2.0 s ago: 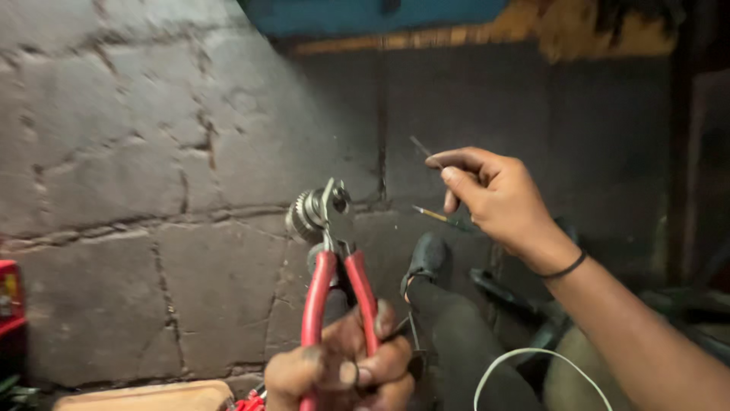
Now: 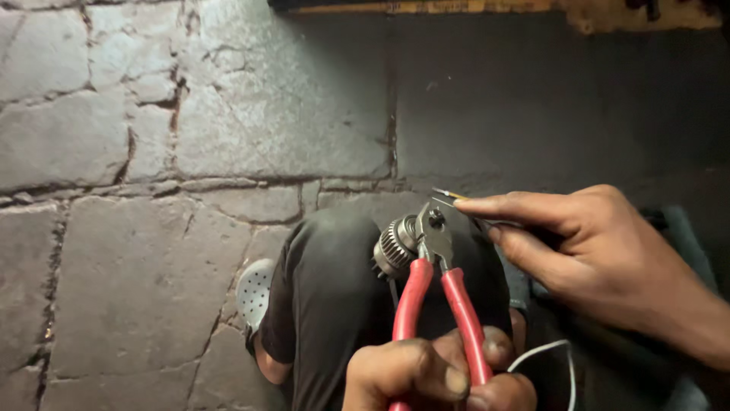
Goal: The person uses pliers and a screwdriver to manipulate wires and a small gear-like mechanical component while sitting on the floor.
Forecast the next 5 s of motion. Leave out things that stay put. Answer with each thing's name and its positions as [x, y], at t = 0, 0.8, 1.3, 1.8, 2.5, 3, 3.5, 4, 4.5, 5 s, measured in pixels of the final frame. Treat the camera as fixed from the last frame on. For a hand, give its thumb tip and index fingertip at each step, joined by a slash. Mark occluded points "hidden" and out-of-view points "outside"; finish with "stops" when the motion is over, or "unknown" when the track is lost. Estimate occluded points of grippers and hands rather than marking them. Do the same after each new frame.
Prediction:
red-handled pliers: [437, 280] [425, 255] [425, 251] [427, 249] [425, 254] [426, 254] [428, 255] [429, 258] [428, 262] [430, 269]
metal starter gear assembly: [398, 245] [390, 227] [390, 225] [392, 222] [391, 227] [390, 227] [394, 227] [390, 229] [392, 231] [397, 235]
thin metal pick tool: [479, 218] [479, 215] [473, 212] [465, 209] [464, 205] [459, 201] [458, 198] [453, 200] [457, 195] [467, 185]
left hand: [430, 390]/[455, 373] [416, 347]/[478, 326] [420, 345]/[477, 322] [432, 334]/[476, 315] [426, 337]/[475, 321] [432, 343]/[471, 327] [428, 340]/[478, 322] [438, 353]/[476, 331] [431, 352]/[474, 330] [424, 357]/[469, 335]
right hand: [494, 233]/[456, 199] [495, 234]/[469, 203] [485, 228]/[469, 203] [477, 224]/[461, 196] [471, 217]/[453, 198] [465, 209]/[451, 193] [459, 197]/[446, 188] [460, 199]/[439, 184] [459, 194]/[441, 181] [463, 189]/[447, 172]

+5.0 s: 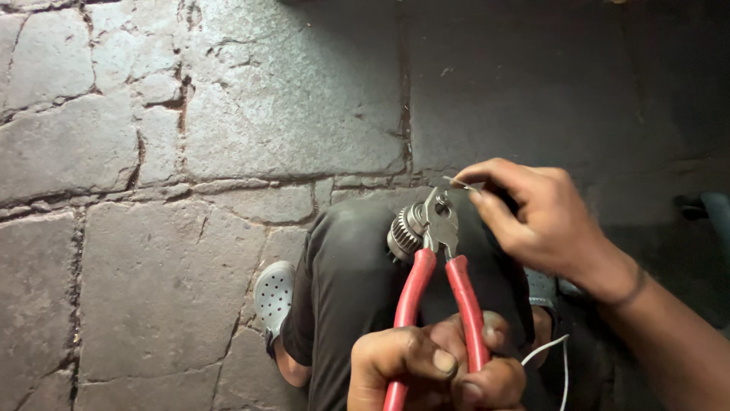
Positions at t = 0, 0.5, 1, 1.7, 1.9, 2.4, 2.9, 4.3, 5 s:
red-handled pliers: [440, 267] [434, 261] [439, 256] [436, 250] [439, 248] [439, 246] [438, 245] [431, 244] [404, 252]
metal starter gear assembly: [408, 232] [404, 228] [409, 226] [409, 218] [411, 215] [409, 215] [407, 215] [408, 215] [432, 217]
thin metal pick tool: [479, 192] [476, 209] [488, 207] [491, 204] [488, 202] [479, 200] [468, 195] [467, 184] [415, 148]
left hand: [431, 354]/[478, 336] [424, 355]/[468, 337] [423, 350]/[474, 332] [418, 336]/[474, 315] [418, 335]/[478, 309] [427, 327]/[481, 308] [429, 321]/[482, 305] [413, 325]/[475, 306] [340, 324]/[427, 318]
right hand: [474, 196]/[459, 178] [486, 224]/[477, 204] [491, 215]/[481, 192] [497, 212]/[486, 190] [490, 210]/[481, 189] [483, 212]/[475, 189] [478, 217]/[469, 192] [466, 191]/[448, 178] [404, 147]/[398, 161]

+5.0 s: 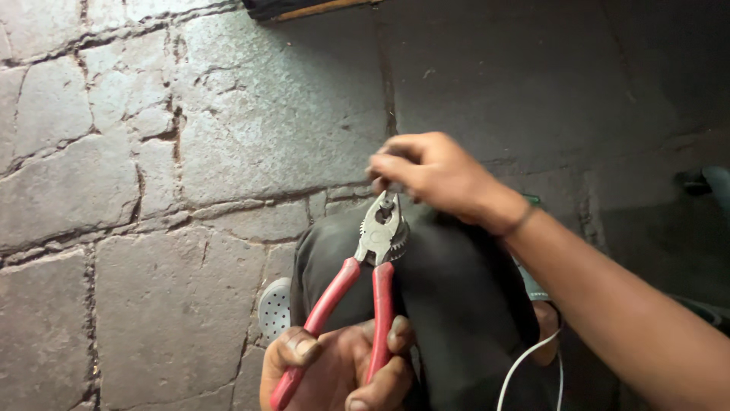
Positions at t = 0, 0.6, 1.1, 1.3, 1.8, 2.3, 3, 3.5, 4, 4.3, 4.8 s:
red-handled pliers: [366, 274] [355, 293] [352, 274] [354, 274] [342, 250] [346, 244] [345, 245] [353, 237] [348, 231] stops
metal starter gear assembly: [392, 236] hidden hidden hidden [385, 253] [393, 241] [394, 231] [395, 234] [388, 242] stops
thin metal pick tool: [382, 166] [340, 266] [330, 245] [327, 228] [357, 185] [380, 152] [473, 154] [449, 183] [440, 197] [432, 198] [433, 192]
left hand: [304, 352]/[393, 340] [320, 323]/[408, 333] [400, 381]/[264, 250] [345, 331]/[278, 251] [295, 297]/[288, 260] [295, 288]/[286, 261] [302, 279]/[292, 253] [311, 263]/[298, 256] [330, 255]/[310, 262] [325, 269]/[310, 266] [335, 247]/[313, 259]
right hand: [370, 167]/[368, 180] [332, 285]/[369, 264] [315, 261]/[359, 245] [309, 246]/[346, 237] [325, 196]/[339, 213] [377, 160]/[383, 185] [474, 130]/[449, 123] [461, 189]/[444, 167] [449, 209]/[436, 194] [442, 218]/[429, 198] [446, 202]/[427, 183]

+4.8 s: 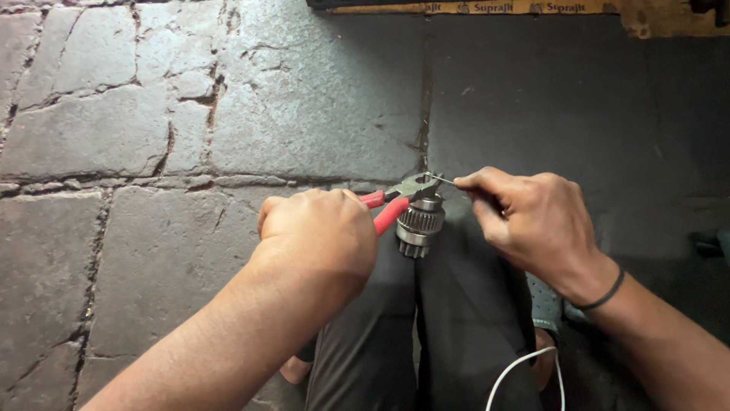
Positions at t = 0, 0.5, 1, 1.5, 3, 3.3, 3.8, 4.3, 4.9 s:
red-handled pliers: [383, 209] [383, 209] [384, 213] [383, 208] [392, 206] [392, 206] [396, 217] stops
thin metal pick tool: [467, 190] [447, 185] [455, 186] [454, 180] [462, 181] [455, 181] [494, 175] [472, 196] [472, 197]
left hand: [370, 221]/[343, 232] [373, 229]/[345, 232] [376, 227]/[348, 226] [376, 223]/[350, 222] [379, 250]/[347, 220] [382, 254]/[347, 219] [356, 267]/[347, 221] [355, 269]/[344, 220] [376, 253]/[349, 223]
right hand: [477, 200]/[462, 181] [469, 213]/[449, 183] [459, 198]/[447, 179] [466, 188]/[450, 172] [477, 190]/[459, 176] [487, 206]/[467, 178] [502, 193]/[493, 175] [496, 227]/[474, 198] [503, 224]/[476, 199]

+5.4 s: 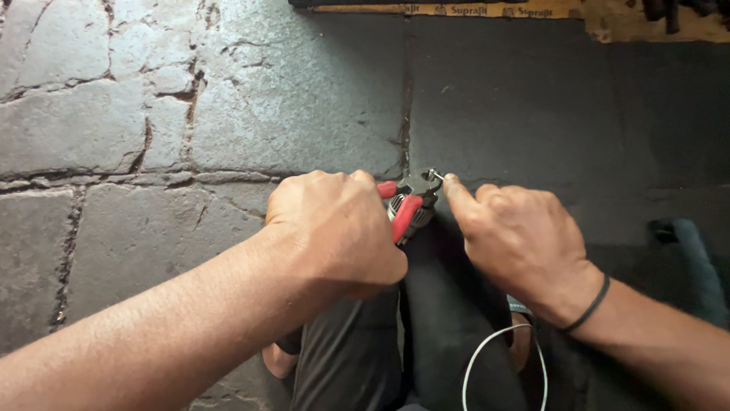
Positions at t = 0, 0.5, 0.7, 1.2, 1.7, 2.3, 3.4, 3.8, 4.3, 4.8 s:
metal starter gear assembly: [414, 213] [418, 214] [420, 220] [420, 219] [421, 226] [413, 223] [415, 224] [419, 224] stops
thin metal pick tool: [447, 182] [453, 184] [473, 198] [498, 153] [531, 93] [484, 122] [443, 129] [413, 138] [422, 129] [428, 138]
left hand: [383, 240]/[348, 216] [392, 234]/[348, 211] [384, 236]/[346, 214] [363, 244]/[347, 202] [361, 236]/[353, 201] [403, 206]/[341, 183] [391, 200]/[344, 179] [360, 204]/[346, 183] [358, 217]/[344, 188] [353, 220]/[347, 185]
right hand: [475, 212]/[451, 177] [479, 210]/[459, 184] [483, 210]/[476, 164] [553, 187]/[500, 129] [509, 117]/[484, 88] [523, 46]/[498, 142] [448, 67]/[463, 146] [385, 86]/[423, 144] [400, 81]/[438, 130] [409, 92]/[436, 135]

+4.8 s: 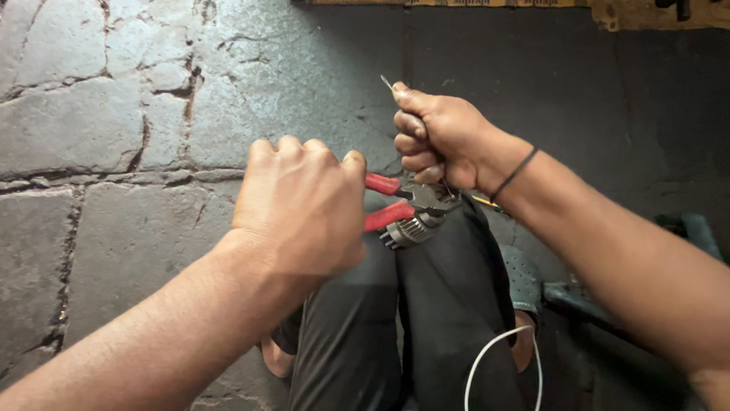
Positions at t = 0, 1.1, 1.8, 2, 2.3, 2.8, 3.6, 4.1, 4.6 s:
red-handled pliers: [391, 199] [391, 197] [399, 197] [400, 196] [410, 197] [402, 190] [410, 193] [412, 180] [398, 181]
metal starter gear assembly: [409, 228] [409, 213] [409, 212] hidden hidden hidden hidden hidden hidden
thin metal pick tool: [420, 132] [456, 209] [437, 183] [444, 192] [440, 194] [438, 191] [436, 185] [432, 179] [431, 174]
left hand: [341, 219]/[334, 183] [394, 194]/[336, 188] [382, 198]/[344, 192] [392, 194]/[347, 191] [388, 199]/[351, 204] [385, 194]/[347, 190] [397, 193]/[357, 206] [389, 198]/[366, 208] [391, 190]/[362, 208]
right hand: [401, 85]/[428, 130] [475, 249]/[456, 203] [469, 231]/[440, 175] [466, 236]/[446, 194] [456, 234]/[438, 191] [459, 223]/[441, 192] [452, 215]/[434, 184] [450, 223]/[431, 179] [446, 211]/[433, 177]

